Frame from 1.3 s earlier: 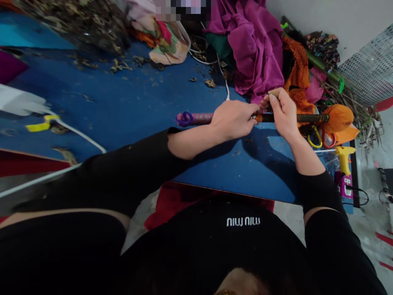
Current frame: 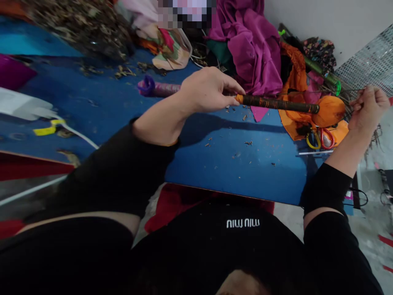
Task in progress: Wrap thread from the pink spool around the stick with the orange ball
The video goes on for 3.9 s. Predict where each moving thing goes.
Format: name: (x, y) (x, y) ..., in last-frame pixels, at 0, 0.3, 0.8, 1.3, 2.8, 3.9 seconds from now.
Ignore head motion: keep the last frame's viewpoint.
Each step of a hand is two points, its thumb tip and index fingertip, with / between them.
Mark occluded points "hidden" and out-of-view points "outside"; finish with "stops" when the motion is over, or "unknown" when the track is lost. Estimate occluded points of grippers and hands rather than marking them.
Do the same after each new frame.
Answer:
stick with orange ball and pink-purple end: (243, 100) (242, 95) (257, 91) (261, 96) (262, 114) (265, 116)
thin dark thread: (350, 90) (321, 97) (270, 108) (260, 113) (272, 95) (275, 90)
left hand: (237, 102)/(242, 95) (238, 100)/(241, 91) (248, 98)/(254, 90) (254, 104)/(259, 97) (254, 115)/(259, 111) (253, 117)/(261, 108)
right hand: (366, 90)/(362, 97) (354, 95)/(348, 98) (269, 104)/(270, 96) (265, 115)/(258, 124) (273, 96)/(264, 102) (275, 89)/(262, 95)

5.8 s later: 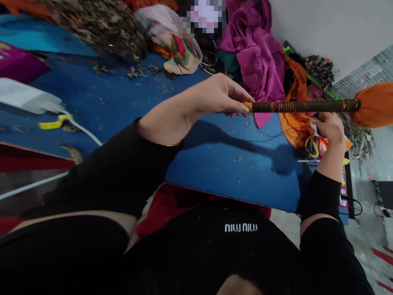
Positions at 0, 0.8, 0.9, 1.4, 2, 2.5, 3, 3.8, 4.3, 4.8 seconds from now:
stick with orange ball and pink-purple end: (258, 107) (261, 96) (261, 91) (284, 76) (289, 58) (293, 63) (293, 87) (286, 86) (285, 98) (281, 95)
thin dark thread: (284, 133) (274, 130) (279, 132) (302, 87) (297, 92) (292, 97) (288, 117) (295, 96) (288, 111) (287, 118)
left hand: (253, 110)/(253, 105) (252, 106)/(258, 99) (252, 103)/(255, 94) (274, 87)/(277, 80) (279, 71)/(280, 63) (283, 79)/(285, 69) (284, 99)/(287, 90) (276, 96)/(280, 91) (275, 104)/(279, 99) unknown
right hand: (311, 120)/(315, 124) (282, 99)/(288, 109) (305, 113)/(303, 121) (312, 72)/(311, 79) (330, 99)/(325, 104) (296, 86)/(283, 105) (322, 80)/(303, 104) (304, 90)/(290, 110) (308, 85)/(291, 99) (303, 81)/(289, 100)

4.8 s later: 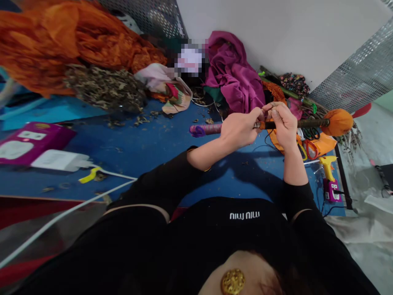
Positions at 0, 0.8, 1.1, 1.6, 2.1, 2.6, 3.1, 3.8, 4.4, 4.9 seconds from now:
stick with orange ball and pink-purple end: (262, 114) (257, 111) (239, 103) (245, 105) (261, 98) (268, 115) (267, 115) (265, 117) (266, 128) (266, 131)
thin dark thread: (267, 137) (305, 106) (326, 112) (311, 115) (291, 118) (266, 123) (266, 120) (266, 121) (271, 116) (271, 111)
right hand: (272, 109)/(267, 121) (323, 104)/(317, 115) (355, 112)/(350, 119) unknown

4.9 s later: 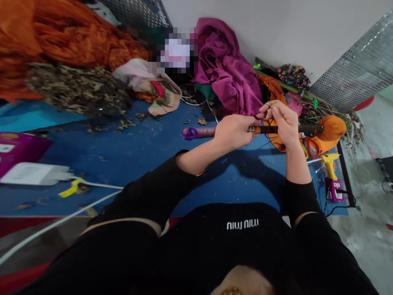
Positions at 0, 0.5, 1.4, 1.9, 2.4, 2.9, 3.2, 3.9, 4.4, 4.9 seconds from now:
stick with orange ball and pink-purple end: (264, 129) (264, 128) (235, 101) (245, 111) (254, 97) (264, 111) (265, 112) (261, 117) (264, 124) (265, 126)
thin dark thread: (268, 109) (266, 110) (337, 106) (316, 111) (291, 116) (263, 122) (264, 123) (263, 124) (267, 110) (266, 110)
left hand: (249, 133)/(257, 125) (250, 131)/(258, 123) (226, 106)/(232, 97) (235, 118)/(242, 109) (248, 111)/(251, 99) (258, 122)/(262, 112) (259, 122)/(263, 116) (256, 124)/(259, 119) (255, 130)/(259, 126) (250, 129)/(255, 122)
right hand: (273, 105)/(267, 119) (269, 106)/(262, 117) (364, 104)/(353, 115) (325, 107)/(326, 117) (252, 118)/(251, 124) (275, 108)/(273, 122) (273, 111)/(270, 126) (266, 119)/(261, 130) (269, 109)/(263, 121) (268, 105)/(262, 115)

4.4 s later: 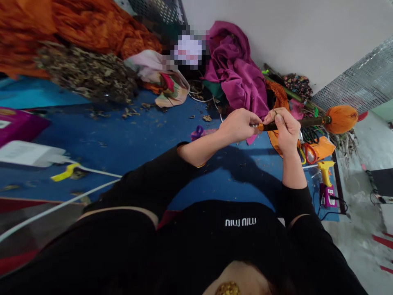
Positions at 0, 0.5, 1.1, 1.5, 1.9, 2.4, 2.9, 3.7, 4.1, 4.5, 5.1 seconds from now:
stick with orange ball and pink-purple end: (267, 127) (268, 129) (268, 133) (268, 134) (261, 124) (237, 101) (253, 108) (265, 105) (270, 114) (267, 115) (267, 124)
thin dark thread: (274, 115) (273, 114) (273, 116) (272, 116) (283, 116) (332, 121) (314, 119) (266, 116) (269, 123) (270, 121) (272, 113)
left hand: (259, 132)/(262, 128) (253, 131)/(258, 125) (255, 132)/(258, 127) (257, 133)/(260, 133) (250, 124)/(257, 121) (226, 99)/(235, 95) (246, 113)/(250, 110) (258, 116)/(262, 111) (263, 123)/(265, 114) (260, 123)/(262, 116) (259, 130)/(264, 124)
right hand: (276, 114)/(268, 124) (275, 110)/(267, 118) (275, 108)/(268, 118) (272, 110)/(267, 120) (292, 110)/(288, 122) (359, 121)/(345, 127) unknown

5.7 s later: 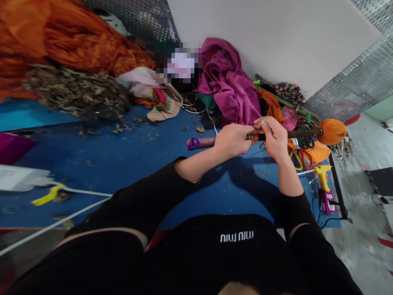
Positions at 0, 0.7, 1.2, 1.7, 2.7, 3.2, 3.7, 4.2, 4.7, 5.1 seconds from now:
stick with orange ball and pink-purple end: (262, 137) (262, 137) (240, 113) (239, 122) (261, 121) (261, 120) (267, 128) stops
thin dark thread: (260, 125) (264, 124) (325, 125) (308, 126) (261, 131) (266, 140) (268, 144) stops
left hand: (252, 141)/(254, 135) (249, 139)/(252, 141) (231, 116)/(236, 111) (233, 126)/(237, 122) (256, 131)/(258, 124) (258, 131)/(260, 124) (259, 145)/(262, 127) (255, 137)/(258, 133) (259, 136)/(259, 135) (255, 138)/(260, 137)
right hand: (262, 122)/(255, 129) (263, 121)/(260, 132) (339, 124)/(332, 131) unknown

